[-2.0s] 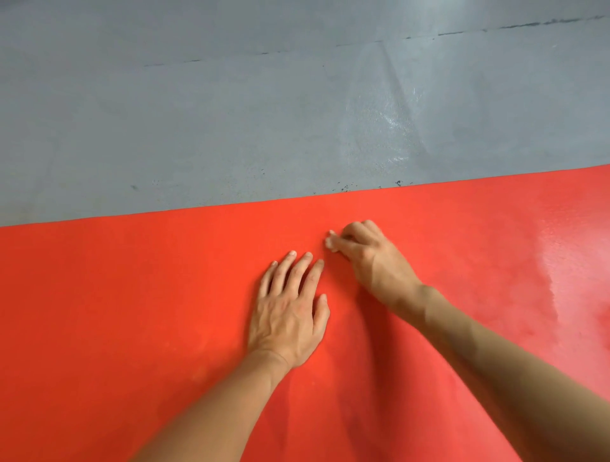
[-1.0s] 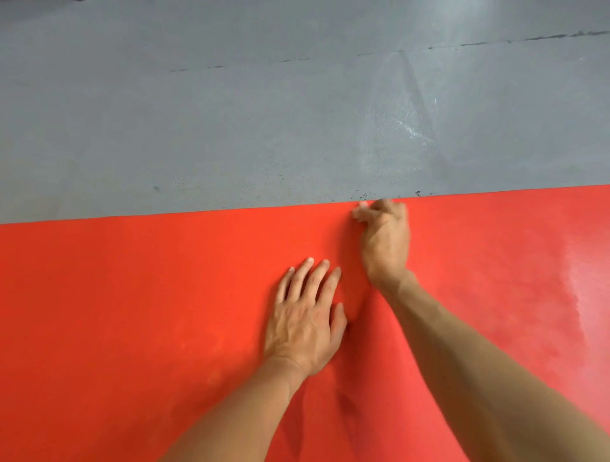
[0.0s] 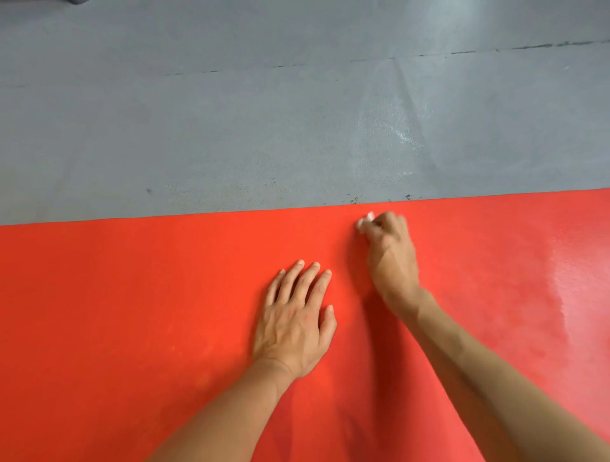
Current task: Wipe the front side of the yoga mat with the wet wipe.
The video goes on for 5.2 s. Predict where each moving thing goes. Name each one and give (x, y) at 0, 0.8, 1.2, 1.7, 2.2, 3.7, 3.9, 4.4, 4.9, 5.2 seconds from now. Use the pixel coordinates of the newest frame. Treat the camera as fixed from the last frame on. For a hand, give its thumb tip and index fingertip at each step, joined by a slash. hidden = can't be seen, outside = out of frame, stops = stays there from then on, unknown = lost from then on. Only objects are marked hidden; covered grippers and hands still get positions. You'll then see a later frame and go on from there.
crumpled white wet wipe: (365, 222) (398, 230) (385, 300) (418, 417) outside outside outside outside outside outside
left hand: (327, 305)/(324, 271) (325, 304)/(323, 271) (343, 316)/(323, 272) (376, 420)/(364, 361) outside outside outside outside outside outside
right hand: (369, 228)/(363, 225) (404, 232)/(395, 234) (389, 305)/(381, 302) (427, 421)/(414, 416) outside outside outside outside outside outside

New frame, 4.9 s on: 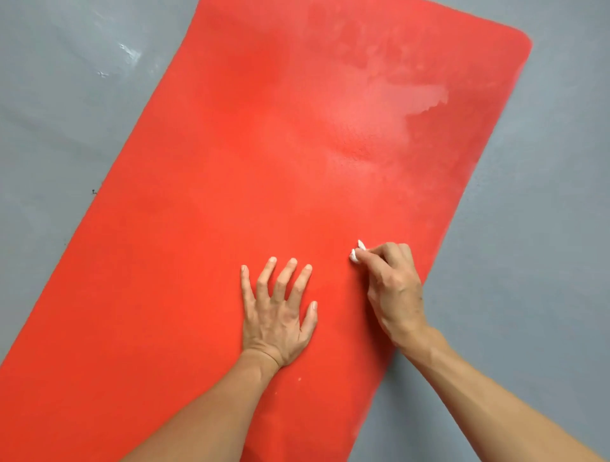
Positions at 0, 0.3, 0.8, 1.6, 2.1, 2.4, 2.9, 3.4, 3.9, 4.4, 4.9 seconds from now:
crumpled white wet wipe: (356, 252) (350, 263) (349, 266) (408, 233) (404, 227) (336, 263) (346, 233) (335, 203) (298, 194) (270, 197) (249, 188)
left hand: (310, 301)/(304, 264) (312, 301)/(306, 264) (315, 304)/(309, 266) (313, 301)/(304, 264) (314, 302)/(305, 263) (314, 302)/(306, 264) (284, 302)/(286, 265) (263, 279)/(257, 241) (242, 259)/(232, 226) (233, 255)/(224, 222) (231, 256)/(215, 222)
right hand: (372, 258)/(361, 252) (367, 258)/(353, 263) (355, 269)/(346, 268) (416, 232)/(410, 227) (411, 227)/(405, 223) (341, 260)/(335, 260) (350, 229)/(346, 231) (341, 201)/(338, 201) (303, 193)/(300, 193) (275, 197)/(272, 197) (255, 190)/(252, 185)

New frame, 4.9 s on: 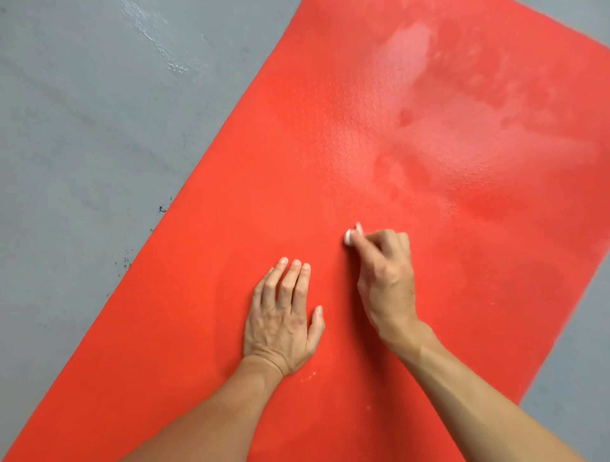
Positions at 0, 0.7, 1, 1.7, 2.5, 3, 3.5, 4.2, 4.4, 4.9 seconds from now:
crumpled white wet wipe: (352, 235) (350, 226) (329, 259) (302, 288) (284, 265) (295, 222) (309, 188) (276, 228) (249, 260) (261, 227)
left hand: (314, 305)/(299, 263) (315, 304)/(298, 262) (316, 305)/(300, 262) (283, 289)/(265, 253) (281, 290)/(265, 252) (283, 290)/(265, 251) (284, 290)/(266, 251) (246, 265)/(219, 228) (242, 265)/(220, 228) (239, 266)/(221, 226)
right hand: (361, 240)/(354, 231) (357, 225)/(351, 222) (344, 260)/(331, 255) (312, 284)/(304, 284) (295, 265)/(284, 258) (301, 223)/(295, 216) (314, 186)/(309, 185) (286, 226)/(275, 225) (259, 260)/(249, 258) (267, 230)/(262, 224)

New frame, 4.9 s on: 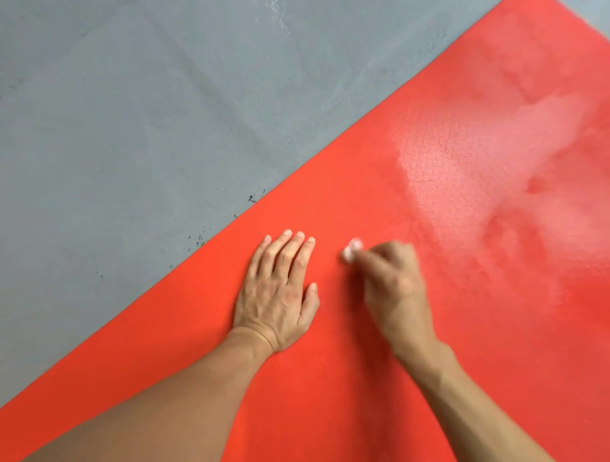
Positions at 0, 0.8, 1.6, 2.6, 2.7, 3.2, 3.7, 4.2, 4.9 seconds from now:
crumpled white wet wipe: (352, 251) (356, 212) (343, 194) (265, 211) (295, 171) (326, 150) (325, 195) (348, 180) (400, 97)
left hand: (311, 281)/(306, 235) (311, 284)/(306, 236) (311, 283)/(305, 236) (278, 263)/(265, 227) (279, 262)/(266, 226) (279, 263)/(266, 226) (277, 261)/(266, 225) (332, 178)/(328, 155) (344, 183)/(336, 153)
right hand: (358, 255)/(353, 248) (364, 215)/(358, 204) (355, 198)/(348, 188) (271, 214)/(266, 209) (301, 172)/(294, 171) (330, 151)/(323, 152) (342, 198)/(330, 188) (351, 192)/(351, 183) (412, 96)/(404, 99)

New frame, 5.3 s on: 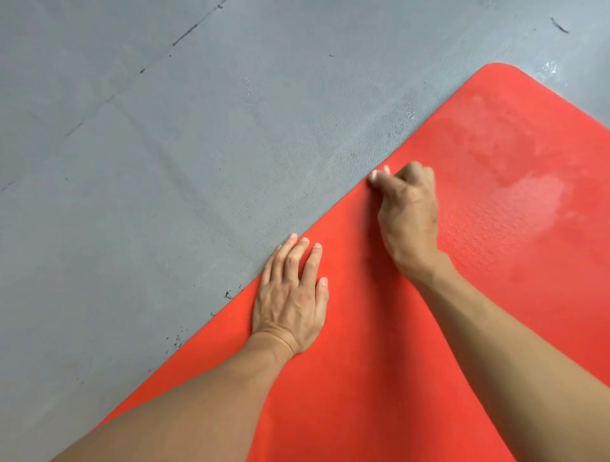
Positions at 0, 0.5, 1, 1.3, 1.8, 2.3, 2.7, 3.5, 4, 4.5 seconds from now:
crumpled white wet wipe: (378, 175) (340, 258) (372, 244) (348, 301) (396, 273) (434, 256) (438, 268) (384, 331) (393, 362) (442, 347)
left hand: (319, 275)/(311, 243) (325, 280)/(322, 242) (327, 279)/(321, 242) (328, 279)/(321, 242) (327, 279)/(320, 242) (326, 280)/(319, 243) (327, 280)/(320, 242) (364, 322)/(372, 285) stops
right hand: (383, 172)/(377, 178) (346, 261)/(339, 255) (380, 244)/(374, 242) (359, 302)/(351, 297) (407, 276)/(400, 269) (447, 261)/(439, 255) (449, 272)/(443, 267) (399, 334)/(386, 324) (409, 373)/(395, 350) (458, 354)/(447, 339)

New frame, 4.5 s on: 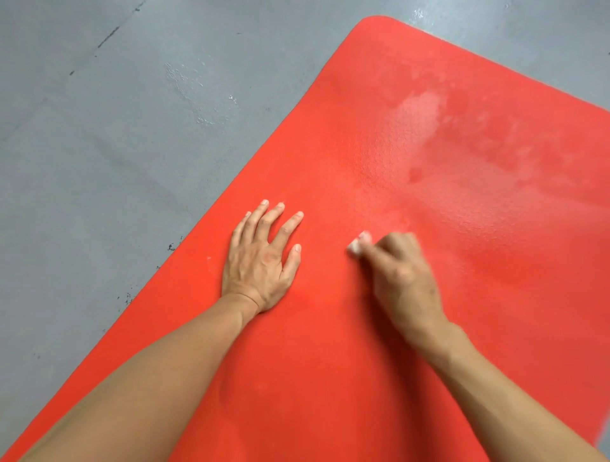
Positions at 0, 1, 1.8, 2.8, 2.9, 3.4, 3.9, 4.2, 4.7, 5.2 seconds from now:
crumpled white wet wipe: (358, 244) (410, 250) (428, 262) (445, 299) (423, 338) (430, 351) (461, 335) (470, 334) (459, 357) (484, 400)
left hand: (293, 242)/(295, 210) (293, 243)/(294, 211) (295, 245)/(295, 212) (392, 319)/(394, 279) (393, 318)/(393, 279) (394, 317)/(394, 279) (419, 340)/(431, 313) (422, 354)/(429, 315) (423, 356)/(428, 315) (426, 358)/(429, 315)
right hand: (370, 243)/(364, 237) (420, 254)/(412, 245) (437, 265)/(427, 261) (457, 304)/(444, 297) (440, 346)/(420, 336) (444, 350)/(429, 342) (479, 329)/(463, 324) (483, 336)/(470, 324) (469, 365)/(451, 347) (508, 400)/(477, 379)

